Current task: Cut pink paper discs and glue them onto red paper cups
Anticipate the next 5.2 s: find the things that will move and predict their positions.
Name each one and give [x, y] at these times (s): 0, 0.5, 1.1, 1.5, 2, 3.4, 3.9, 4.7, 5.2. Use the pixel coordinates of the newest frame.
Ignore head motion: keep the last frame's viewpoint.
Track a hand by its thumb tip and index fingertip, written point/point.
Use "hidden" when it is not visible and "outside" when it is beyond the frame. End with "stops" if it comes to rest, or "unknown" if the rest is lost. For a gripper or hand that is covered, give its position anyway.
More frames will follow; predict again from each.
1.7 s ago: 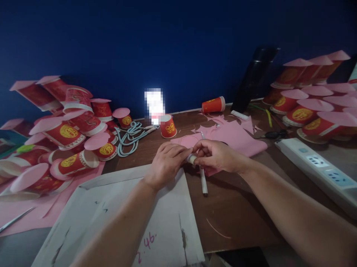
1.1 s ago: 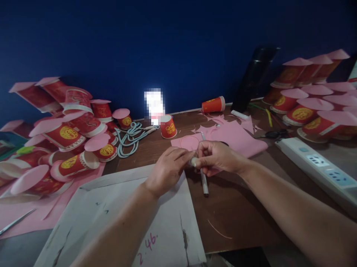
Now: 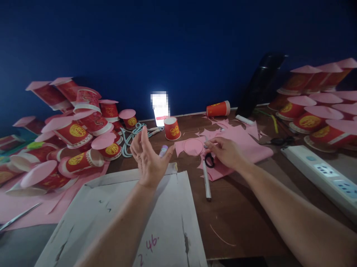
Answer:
left hand: [174, 146]/[147, 127] [188, 153]/[192, 152] [199, 156]/[198, 147] [195, 149]/[195, 153] [188, 146]/[190, 152] stops
right hand: [205, 142]/[207, 148] [205, 142]/[206, 148] [205, 144]/[205, 145] [203, 147]/[201, 143] [199, 149]/[202, 153] [200, 149]/[201, 154] [200, 149]/[203, 147] [198, 160]/[200, 159] [194, 155]/[196, 160]

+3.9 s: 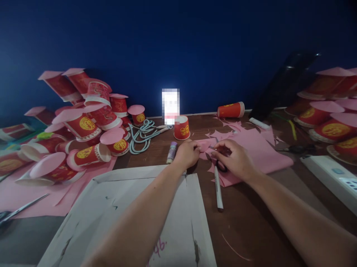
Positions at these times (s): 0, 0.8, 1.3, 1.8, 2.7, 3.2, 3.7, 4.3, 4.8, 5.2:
pink paper disc: [204, 146] [204, 147] [202, 146] [204, 147] [204, 146] [203, 145] [203, 146] [206, 144] [217, 142] [214, 138]
left hand: [198, 148]/[200, 153] [199, 148]/[200, 153] [199, 148]/[200, 151] [199, 147]/[200, 152] [199, 148]/[201, 153] [199, 148]/[201, 152] [201, 149]/[202, 153] [200, 145]/[202, 148] [202, 146]/[206, 136] [200, 139]/[201, 142]
right hand: [212, 151]/[215, 150] [209, 163]/[211, 162] [206, 158]/[207, 163] [215, 154]/[215, 155] [208, 156]/[207, 160] [206, 155]/[206, 159] [203, 151]/[206, 155] [214, 141]/[216, 151] unknown

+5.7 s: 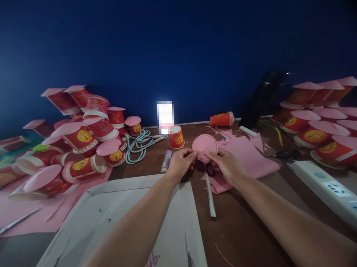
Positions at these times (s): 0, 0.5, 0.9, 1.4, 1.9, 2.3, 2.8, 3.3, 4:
left hand: [199, 151]/[197, 156] [200, 151]/[197, 156] [201, 152]/[198, 156] [199, 151]/[196, 159] [201, 151]/[195, 161] [201, 153]/[195, 161] [202, 155]/[196, 160] [200, 154]/[196, 161] [204, 156]/[201, 158]

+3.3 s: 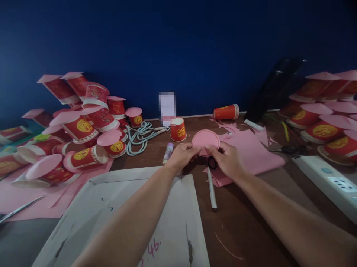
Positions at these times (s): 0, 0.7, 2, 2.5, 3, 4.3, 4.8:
pink paper disc: [206, 142] [206, 142] [209, 147] [209, 146] [206, 140] [209, 140] [220, 135]
left hand: [203, 146]/[199, 154] [207, 148]/[204, 151] [206, 151]/[203, 153] [206, 151]/[204, 152] [207, 145]/[200, 151] [203, 142]/[199, 148] [196, 134]/[204, 144]
right hand: [206, 146]/[208, 150] [206, 145]/[210, 152] [179, 106]/[175, 109] [188, 96]/[182, 96] [214, 143]/[213, 144] [213, 146]/[217, 152] [220, 140]/[222, 143]

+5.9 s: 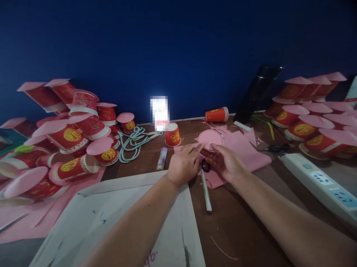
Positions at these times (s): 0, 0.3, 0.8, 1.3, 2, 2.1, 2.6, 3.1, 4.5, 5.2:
pink paper disc: [210, 139] [210, 140] [209, 141] [208, 142] [209, 141] [208, 141] [205, 143] [204, 144] [204, 144] [206, 147]
left hand: [198, 156]/[204, 143] [198, 157]/[204, 144] [199, 156]/[204, 144] [198, 156]/[204, 144] [186, 147]/[192, 143] [186, 147]/[192, 143] [195, 145]/[194, 146] [198, 148]/[194, 152] [200, 150]/[197, 153] [204, 155]/[199, 150]
right hand: [211, 146]/[209, 145] [211, 146]/[210, 145] [212, 146]/[212, 145] [213, 147]/[213, 145] [211, 147]/[209, 147] [210, 147]/[208, 148] [205, 149]/[204, 149] [204, 149]/[204, 150] [204, 149]/[207, 153] [202, 151]/[202, 154]

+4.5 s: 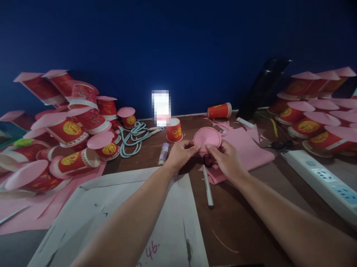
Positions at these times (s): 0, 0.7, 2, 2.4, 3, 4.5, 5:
pink paper disc: [207, 139] [209, 142] [210, 139] [209, 139] [204, 136] [204, 152] [204, 149]

